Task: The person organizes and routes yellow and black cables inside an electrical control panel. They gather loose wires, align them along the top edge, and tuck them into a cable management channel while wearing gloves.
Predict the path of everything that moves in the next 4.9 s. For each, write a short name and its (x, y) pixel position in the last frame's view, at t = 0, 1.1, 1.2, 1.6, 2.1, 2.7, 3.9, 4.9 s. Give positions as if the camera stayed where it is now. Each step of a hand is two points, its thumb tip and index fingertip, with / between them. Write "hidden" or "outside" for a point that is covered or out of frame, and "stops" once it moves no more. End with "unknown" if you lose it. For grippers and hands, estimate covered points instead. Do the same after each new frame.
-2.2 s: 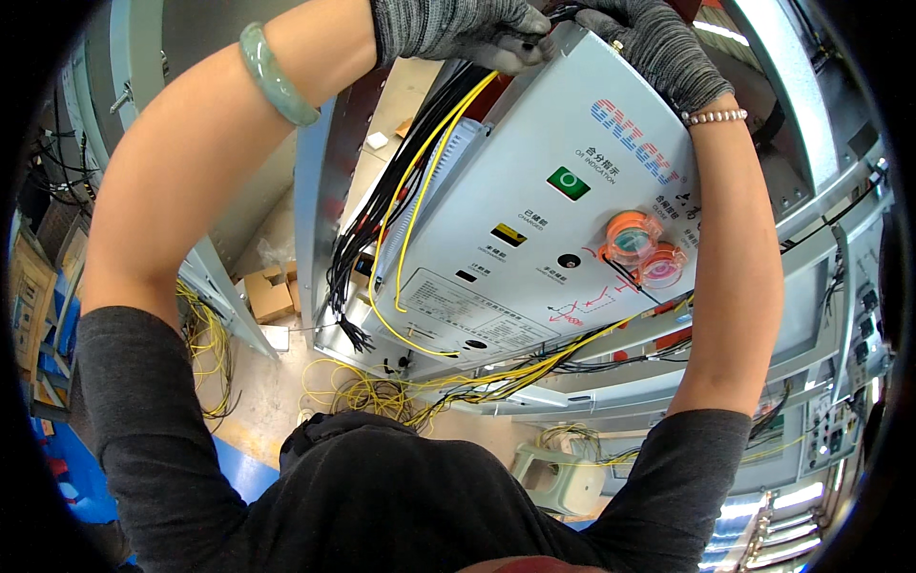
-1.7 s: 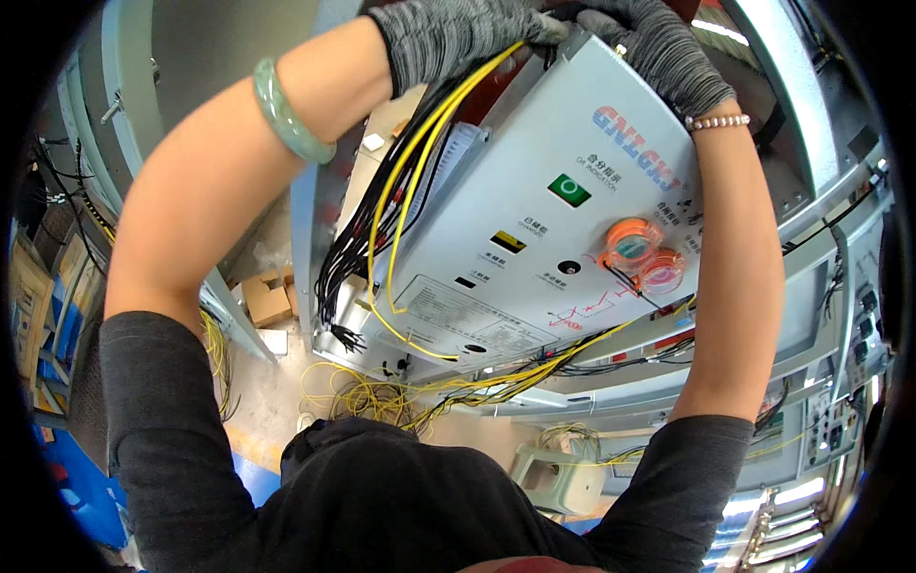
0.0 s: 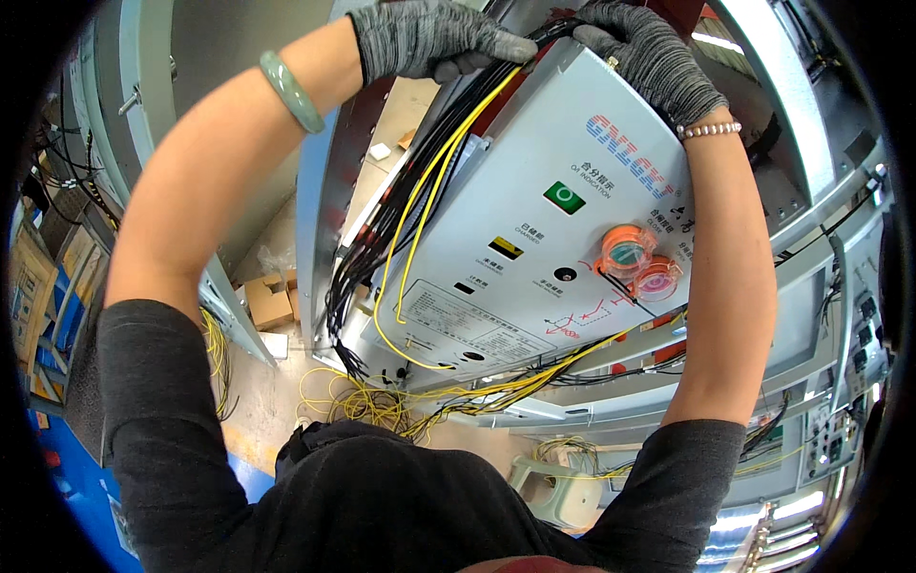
black and yellow cable bundle: (458, 115) (409, 177) (416, 177) (420, 181) (432, 177) (436, 162) (452, 127) (444, 112)
left hand: (511, 54)/(498, 65) (512, 87)/(513, 60) (518, 91)/(516, 75) (529, 97)/(536, 69) (537, 88)/(532, 66) (522, 69)/(524, 57) (502, 63)/(534, 54) (521, 47)/(517, 31)
right hand: (590, 33)/(583, 26) (565, 18)/outside (537, 60)/(550, 33) (535, 74)/(552, 52) (569, 66)/(561, 54) (564, 54)/(546, 43) (539, 63)/(542, 51) (571, 56)/(582, 33)

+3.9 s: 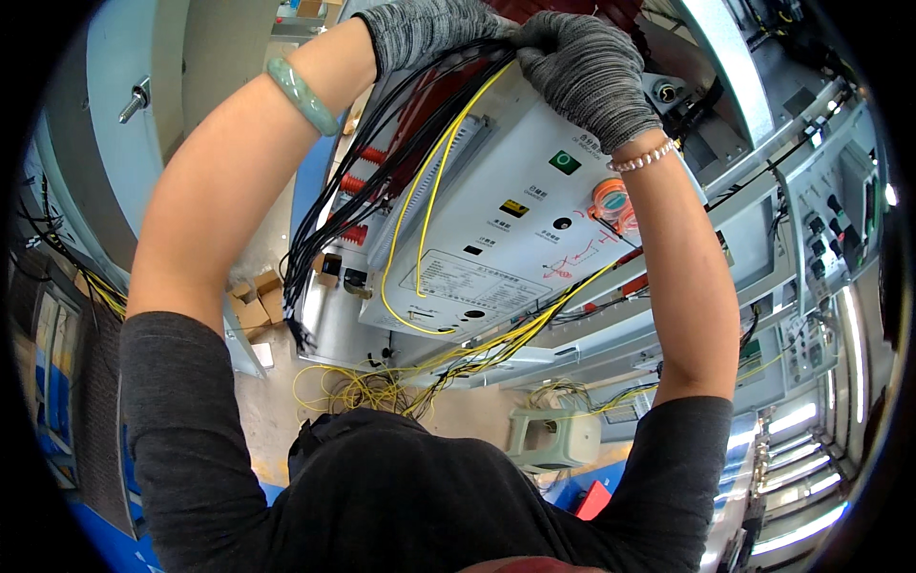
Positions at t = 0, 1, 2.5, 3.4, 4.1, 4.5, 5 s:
black and yellow cable bundle: (444, 109) (430, 96) (424, 174) (431, 127) (509, 72) (494, 68) (496, 22)
left hand: (481, 47)/(508, 38) (501, 34)/(492, 18) (512, 70)/(493, 44) (501, 82)/(494, 70) (478, 100)/(479, 77) (487, 93)/(477, 61) (510, 45)/(527, 12)
right hand: (526, 51)/(525, 39) (548, 42)/(553, 20) (564, 27)/(554, 15) (599, 51)/(596, 44) (595, 52)/(591, 45) (601, 59)/(592, 49) (649, 114)/(653, 116)

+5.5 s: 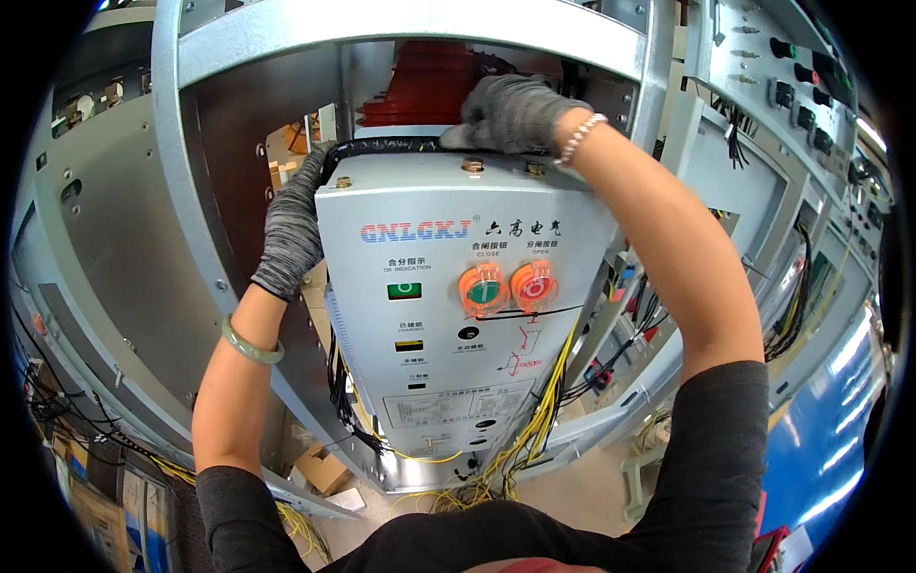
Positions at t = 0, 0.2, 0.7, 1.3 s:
black and yellow cable bundle: (332, 160) (333, 157) (322, 153) (316, 263)
left hand: (348, 197)/(325, 150) (346, 194)/(326, 151) (331, 196)/(317, 147) (304, 291)/(300, 254)
right hand: (456, 141)/(499, 132) (435, 140)/(482, 133) (502, 140)/(529, 125) (610, 334)/(608, 320)

